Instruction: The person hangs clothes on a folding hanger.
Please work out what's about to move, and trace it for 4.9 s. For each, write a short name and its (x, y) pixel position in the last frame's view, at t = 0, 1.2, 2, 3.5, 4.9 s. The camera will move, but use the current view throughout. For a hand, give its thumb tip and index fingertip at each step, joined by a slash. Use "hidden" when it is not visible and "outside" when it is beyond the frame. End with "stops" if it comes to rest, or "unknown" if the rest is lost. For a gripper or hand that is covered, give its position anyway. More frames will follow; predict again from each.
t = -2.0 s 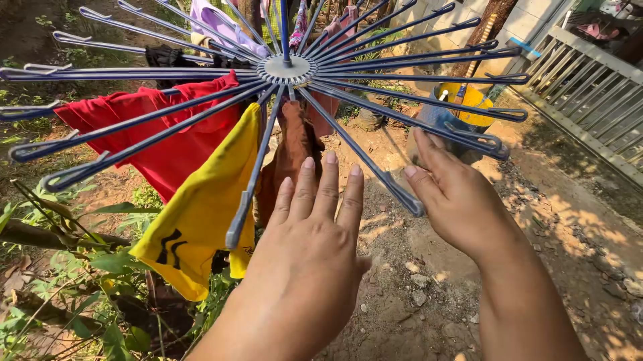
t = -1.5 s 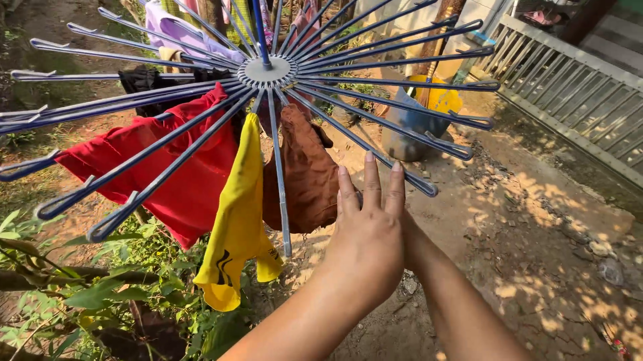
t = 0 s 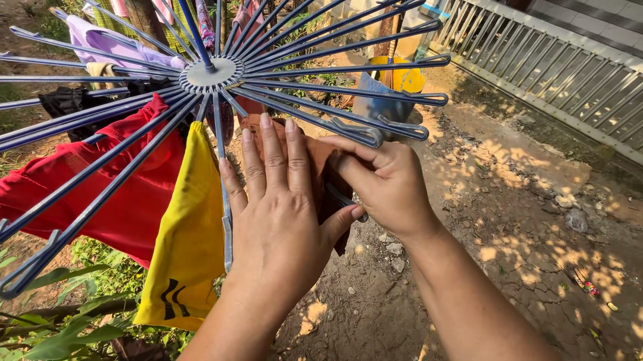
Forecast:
brown shorts: (323, 186) (393, 195) (358, 208) (368, 208) (495, 272)
left hand: (363, 210)/(283, 124) (370, 202)/(295, 103) (360, 211)/(300, 116) (358, 190)/(339, 122) (477, 264)/(435, 198)
right hand: (338, 153)/(324, 138) (540, 156)/(523, 144) (402, 132)/(375, 137) (373, 138)/(375, 136) (517, 206)/(518, 197)

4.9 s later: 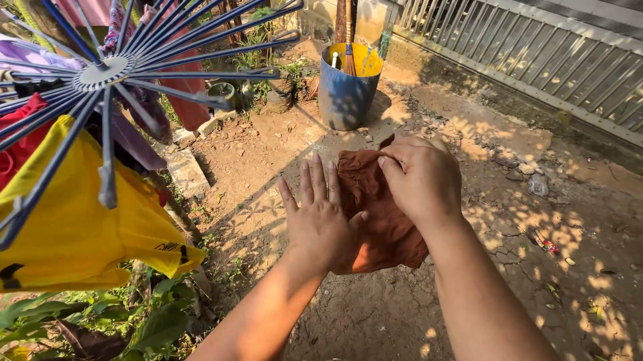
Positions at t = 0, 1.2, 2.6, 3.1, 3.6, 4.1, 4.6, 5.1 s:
brown shorts: (377, 216) (524, 306) (600, 264) outside outside outside outside outside
left hand: (365, 212)/(327, 162) (520, 296)/(485, 207) (593, 241)/(597, 212) outside outside outside outside outside
right hand: (384, 159)/(387, 152) (550, 256)/(550, 244) (635, 242)/(637, 232) outside outside outside outside outside

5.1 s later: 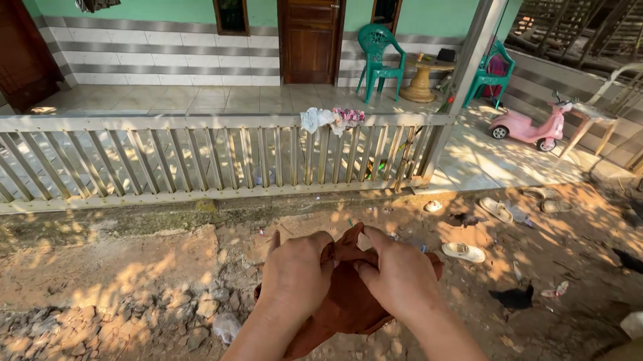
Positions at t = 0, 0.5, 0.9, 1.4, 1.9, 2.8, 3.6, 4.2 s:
brown shorts: (348, 296) (371, 223) (373, 193) (353, 149) (339, 128) (347, 64) (340, 116) (339, 123)
left hand: (329, 261)/(325, 256) (361, 199)/(360, 192) (367, 165)/(368, 154) (350, 127)/(344, 121) (330, 112)/(324, 109) (341, 61)/(342, 56) (332, 136)/(331, 114) (343, 116)/(323, 104)
right hand: (360, 267)/(363, 234) (380, 202)/(369, 186) (378, 170)/(374, 162) (359, 130)/(357, 128) (345, 111)/(341, 109) (354, 67)/(350, 57) (335, 133)/(329, 126) (342, 125)/(343, 119)

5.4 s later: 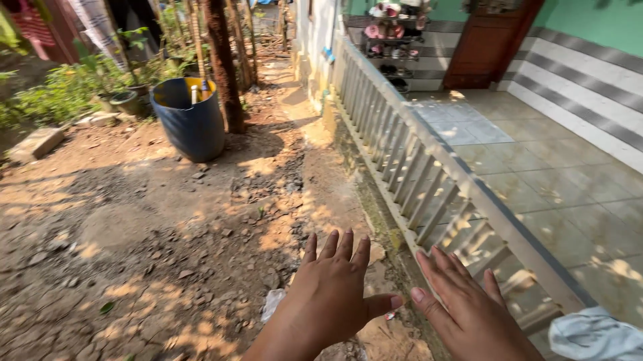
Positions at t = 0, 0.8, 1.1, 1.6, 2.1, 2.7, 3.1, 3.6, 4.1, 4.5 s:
left hand: (403, 304)/(360, 233) (271, 272)/(222, 223) (244, 238)/(190, 196) (238, 172)/(178, 146) (173, 151)/(114, 131) (2, 140)/outside outside outside outside outside
right hand: (419, 294)/(421, 252) (281, 255)/(280, 214) (251, 221)/(247, 185) (236, 168)/(223, 144) (178, 145)/(165, 128) (32, 141)/(12, 118) outside outside outside outside

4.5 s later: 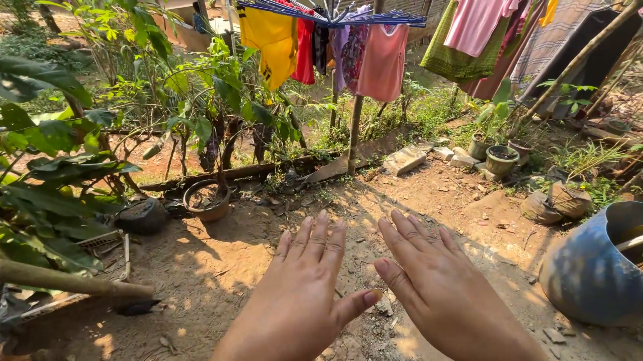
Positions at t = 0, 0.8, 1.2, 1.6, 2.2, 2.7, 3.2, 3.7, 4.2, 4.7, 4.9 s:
left hand: (375, 293)/(335, 223) (307, 152)/(297, 112) (297, 103)/(293, 70) (314, 74)/(314, 45) (320, 57)/(327, 33) (349, 56)/(356, 34) (382, 56)/(381, 30) (410, 46)/(396, 25) (419, 52)/(401, 28) (420, 50)/(401, 25) (427, 46)/(408, 22)
right hand: (383, 269)/(388, 218) (325, 143)/(342, 121) (317, 100)/(333, 82) (321, 72)/(340, 58) (337, 60)/(360, 48) (359, 60)/(378, 51) (388, 55)/(399, 46) (413, 48)/(413, 38) (415, 44)/(408, 37) (404, 34)/(398, 27) (407, 32)/(402, 31)

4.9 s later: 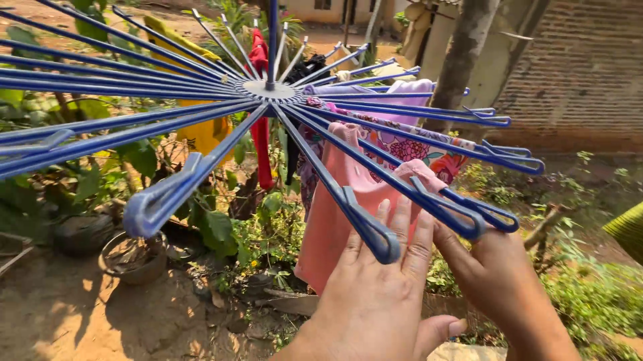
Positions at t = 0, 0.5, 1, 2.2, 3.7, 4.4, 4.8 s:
pink tank top: (342, 206) (373, 187) (416, 168) (479, 204) (586, 171) (495, 220) (411, 268)
left hand: (461, 327)/(417, 211) (475, 203)/(414, 124) (483, 166)/(425, 90) (472, 162)/(411, 125) (548, 145)/(531, 96) (504, 196)/(459, 166) (385, 237)/(367, 233)
right hand: (435, 226)/(432, 208) (402, 140)/(385, 128) (401, 101)/(386, 95) (442, 107)/(407, 104) (540, 90)/(523, 94) (464, 161)/(450, 159) (375, 178)/(356, 179)

